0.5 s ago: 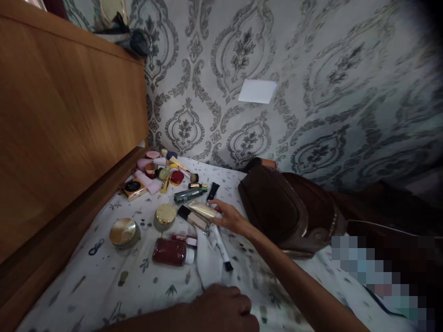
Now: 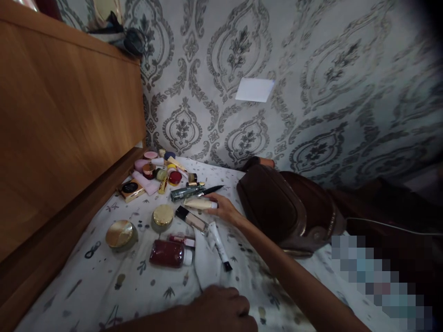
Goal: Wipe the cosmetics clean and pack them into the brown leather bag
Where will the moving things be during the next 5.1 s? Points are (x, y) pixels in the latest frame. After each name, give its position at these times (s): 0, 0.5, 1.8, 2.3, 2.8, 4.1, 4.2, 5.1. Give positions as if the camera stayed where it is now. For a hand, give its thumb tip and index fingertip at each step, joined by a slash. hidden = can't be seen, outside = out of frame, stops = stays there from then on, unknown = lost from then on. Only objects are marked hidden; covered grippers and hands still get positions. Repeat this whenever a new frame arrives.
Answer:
white wipe: (207, 261) (207, 261) (229, 243) (228, 241) (227, 247) (219, 247) (219, 246) (174, 214)
cream tube with white cap: (201, 204) (194, 194) (194, 200) stops
slim black tube: (210, 191) (206, 182) (210, 185) stops
white tube with black cap: (219, 245) (219, 245) (219, 245) (219, 245) (219, 245) (219, 245) (219, 245) (175, 232)
round gold compact: (120, 234) (120, 234) (120, 234) (120, 234) (120, 234) (142, 235) (140, 234) (125, 225)
round gold-lidded jar: (163, 216) (163, 216) (163, 216) (163, 216) (163, 216) (163, 216) (163, 216) (149, 205)
left hand: outside/(246, 326) outside/(244, 331) outside unknown
right hand: (206, 210)/(203, 198) (201, 200)/(197, 187) (234, 253)/(228, 237) (242, 254)/(231, 237) (243, 261)/(226, 245) (240, 264)/(226, 251) (239, 265)/(225, 253) (184, 220)/(178, 218)

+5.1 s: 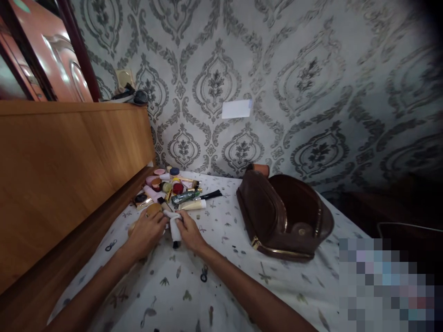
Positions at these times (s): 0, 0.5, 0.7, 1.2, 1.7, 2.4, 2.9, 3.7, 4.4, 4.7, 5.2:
brown leather bag: (284, 215) (284, 215) (284, 215) (284, 215) (284, 215) (284, 215) (284, 215) (284, 215) (284, 215) (286, 212) (295, 215)
white wipe: (173, 218) (222, 213) (221, 214) (220, 215) (219, 215) (218, 216) (215, 217) (212, 218) (215, 248) stops
white tube with black cap: (175, 234) (179, 234) (179, 234) (179, 234) (179, 234) (179, 234) (177, 224) (175, 239) stops
left hand: (162, 225)/(165, 227) (206, 205)/(209, 203) (216, 201)/(220, 192) (198, 187)/(195, 184) (176, 175)/(171, 174) (184, 177)/(181, 175) (171, 254)/(183, 246) (213, 269)/(214, 268) (293, 294)/(295, 297) (296, 237)/(303, 222) (282, 253)/(295, 242)
right hand: (177, 219)/(173, 218) (228, 210)/(230, 204) (227, 211)/(229, 205) (225, 212)/(225, 207) (224, 212)/(222, 208) (223, 213)/(220, 209) (219, 214)/(216, 211) (215, 215)/(212, 211) (282, 231)/(267, 223) (312, 239)/(302, 219) (321, 246)/(309, 227)

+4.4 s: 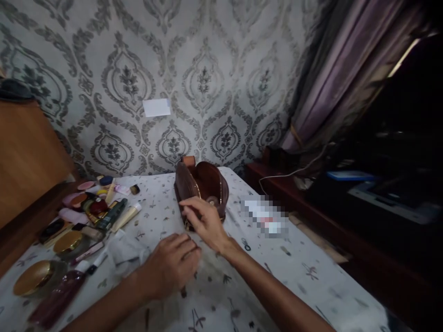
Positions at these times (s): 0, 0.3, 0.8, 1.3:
white wipe: (126, 251) (126, 251) (126, 251) (110, 245)
left hand: (196, 254)/(199, 255) (203, 208)/(207, 195) (196, 224)/(204, 212) (148, 253)/(145, 236)
right hand: (186, 208)/(178, 206) (215, 205)/(209, 193) (218, 209)/(212, 197) (177, 238)/(168, 240)

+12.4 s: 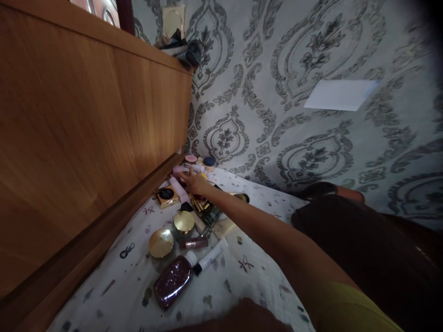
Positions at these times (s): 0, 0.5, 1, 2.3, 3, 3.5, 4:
makeup brush with yellow handle: (237, 196) (237, 196) (237, 196) (237, 196) (237, 196) (234, 193) (227, 188)
gold mascara tube: (197, 203) (197, 203) (197, 203) (183, 194) stops
right hand: (184, 186)/(178, 176) (185, 182)/(182, 170) (203, 189)/(203, 179) (191, 202)/(198, 186) (201, 198)/(203, 186) (231, 198)/(231, 194) (230, 199)/(230, 195)

